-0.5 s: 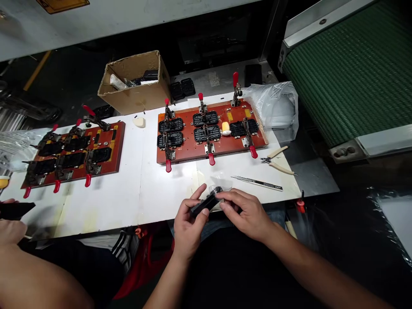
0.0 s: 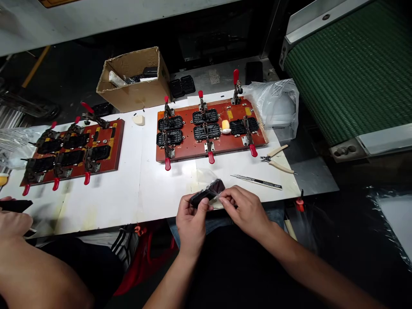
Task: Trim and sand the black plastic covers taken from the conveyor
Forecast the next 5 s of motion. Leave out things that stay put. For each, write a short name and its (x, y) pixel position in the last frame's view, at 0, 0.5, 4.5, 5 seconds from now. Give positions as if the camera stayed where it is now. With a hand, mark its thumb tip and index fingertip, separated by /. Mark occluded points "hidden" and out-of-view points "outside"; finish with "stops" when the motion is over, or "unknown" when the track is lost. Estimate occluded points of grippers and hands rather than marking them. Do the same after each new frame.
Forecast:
black plastic cover: (207, 194) (218, 193) hidden hidden
small clear plastic bag: (211, 189) (221, 184) hidden hidden
left hand: (206, 199)/(202, 199) (214, 206)/(217, 195) unknown
right hand: (222, 199)/(220, 198) (223, 193)/(218, 192) (186, 90)/(171, 71) (186, 98)/(173, 82)

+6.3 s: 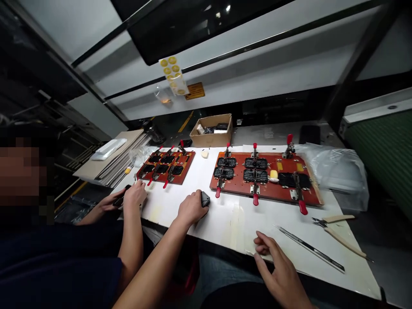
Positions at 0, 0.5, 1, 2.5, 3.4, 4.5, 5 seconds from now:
black plastic cover: hidden hidden (259, 238) (254, 244) (250, 243) (303, 237) (291, 226)
black plastic cover: hidden (205, 201) (205, 201) (205, 201) (205, 201) (205, 201) (239, 236)
slim trimming knife: (312, 249) (299, 228) (292, 230) (272, 256) (267, 260) (327, 229) (270, 253)
right hand: (260, 255)/(258, 235) (303, 237)/(290, 225) (303, 251)/(287, 229) (261, 273)/(262, 255) (282, 271)/(261, 250) (315, 231)/(321, 224) (283, 266)/(264, 241)

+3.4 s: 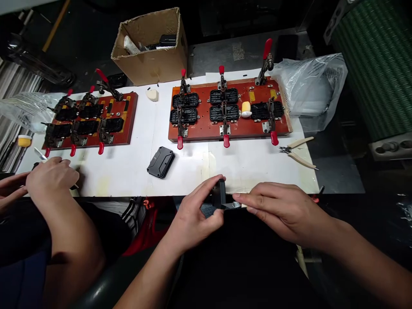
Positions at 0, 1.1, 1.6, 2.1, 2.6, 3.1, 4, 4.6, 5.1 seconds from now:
black plastic cover: (219, 194) (267, 169) (268, 164) stops
black plastic cover: (161, 162) (162, 160) (206, 187) (218, 194) (228, 210) (228, 184) (221, 189) (223, 188) (231, 198)
slim trimming knife: (238, 205) (288, 156) (242, 198) (238, 206) (246, 176) (256, 201) (239, 201) (241, 200) (252, 168)
left hand: (218, 210)/(225, 177) (171, 162)/(153, 150) (209, 202)/(206, 171) (220, 209)/(223, 176) (226, 225)/(236, 188) (222, 190)/(211, 168) (226, 204)/(223, 174) (227, 203)/(226, 174) (233, 214)/(236, 182)
right hand: (254, 209)/(232, 198) (278, 161)/(283, 153) (255, 205)/(236, 188) (254, 213)/(232, 195) (257, 183)/(241, 171) (240, 203)/(242, 199) (253, 206)/(233, 191) (256, 205)/(236, 191) (259, 172)/(247, 162)

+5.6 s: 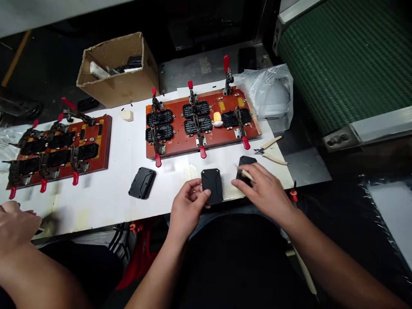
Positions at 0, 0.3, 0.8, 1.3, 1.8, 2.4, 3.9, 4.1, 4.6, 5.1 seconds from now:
black plastic cover: (212, 185) (225, 172) stops
black plastic cover: (142, 183) (142, 183) (142, 182) (196, 209) (199, 206) (207, 213) (211, 216) (213, 215) (190, 179) (209, 182)
slim trimming knife: (245, 173) (255, 172) (260, 175) (216, 219) (215, 217) (236, 187) (237, 175) (237, 199) (253, 187) (232, 202)
left hand: (210, 190)/(205, 183) (224, 176)/(218, 166) (146, 187)/(129, 177) (199, 223)/(198, 193) (200, 221)/(201, 191) (210, 228)/(212, 198) (218, 231)/(218, 198) (215, 228)/(219, 196) (203, 183)/(182, 168) (154, 185)/(136, 174)
right hand: (237, 181)/(239, 170) (252, 177)/(248, 165) (260, 182)/(253, 172) (230, 223)/(208, 212) (229, 220)/(208, 211) (231, 193)/(224, 183) (238, 179)/(231, 174) (221, 204)/(228, 209) (239, 191)/(235, 190) unknown

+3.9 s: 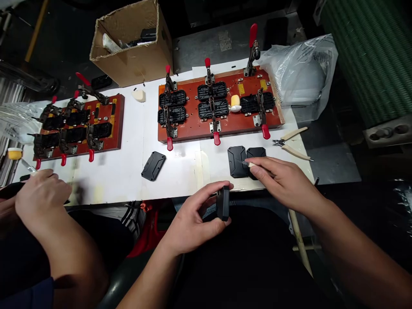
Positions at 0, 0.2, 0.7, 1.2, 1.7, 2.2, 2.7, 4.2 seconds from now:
black plastic cover: (223, 203) (225, 203) (201, 165) (220, 169) stops
black plastic cover: (153, 166) (153, 166) (153, 166) (153, 164) (201, 193) (206, 193) (216, 205) (216, 194)
slim trimming knife: (252, 165) (252, 189) (268, 178) (245, 192) (216, 209) (220, 207) (251, 189) (238, 187)
left hand: (229, 219)/(231, 186) (225, 216)/(232, 183) (213, 170)/(192, 153) (163, 169)/(145, 155) (200, 210)/(208, 179) (206, 208)/(213, 179) (217, 217)/(225, 186) (221, 210)/(222, 180)
right hand: (253, 168)/(245, 163) (235, 192)/(240, 198) (253, 181)/(247, 180) unknown

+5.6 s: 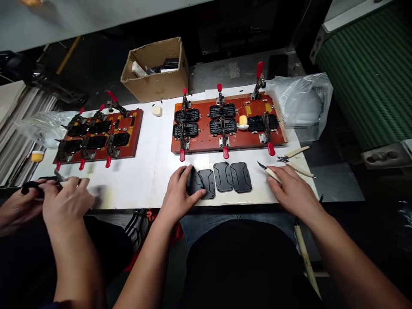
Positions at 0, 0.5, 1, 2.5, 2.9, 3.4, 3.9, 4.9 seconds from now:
slim trimming knife: (271, 173) (257, 165) stops
small yellow and white bottle: (243, 122) (242, 120) (252, 175) (252, 171) (253, 166) (255, 181) (273, 196) (232, 173)
left hand: (200, 190)/(191, 167) (205, 198)/(199, 170) (244, 194)/(243, 164) (244, 191)/(242, 166) (244, 190)/(242, 166) (244, 191)/(240, 166) (243, 190)/(242, 165) (228, 191)/(225, 164)
right hand: (271, 177)/(268, 167) (243, 128)/(243, 122) (251, 176)/(247, 168) (245, 169)/(253, 169) (248, 175)/(254, 173) (250, 180)/(253, 178) (267, 199)/(271, 195) (231, 179)/(227, 169)

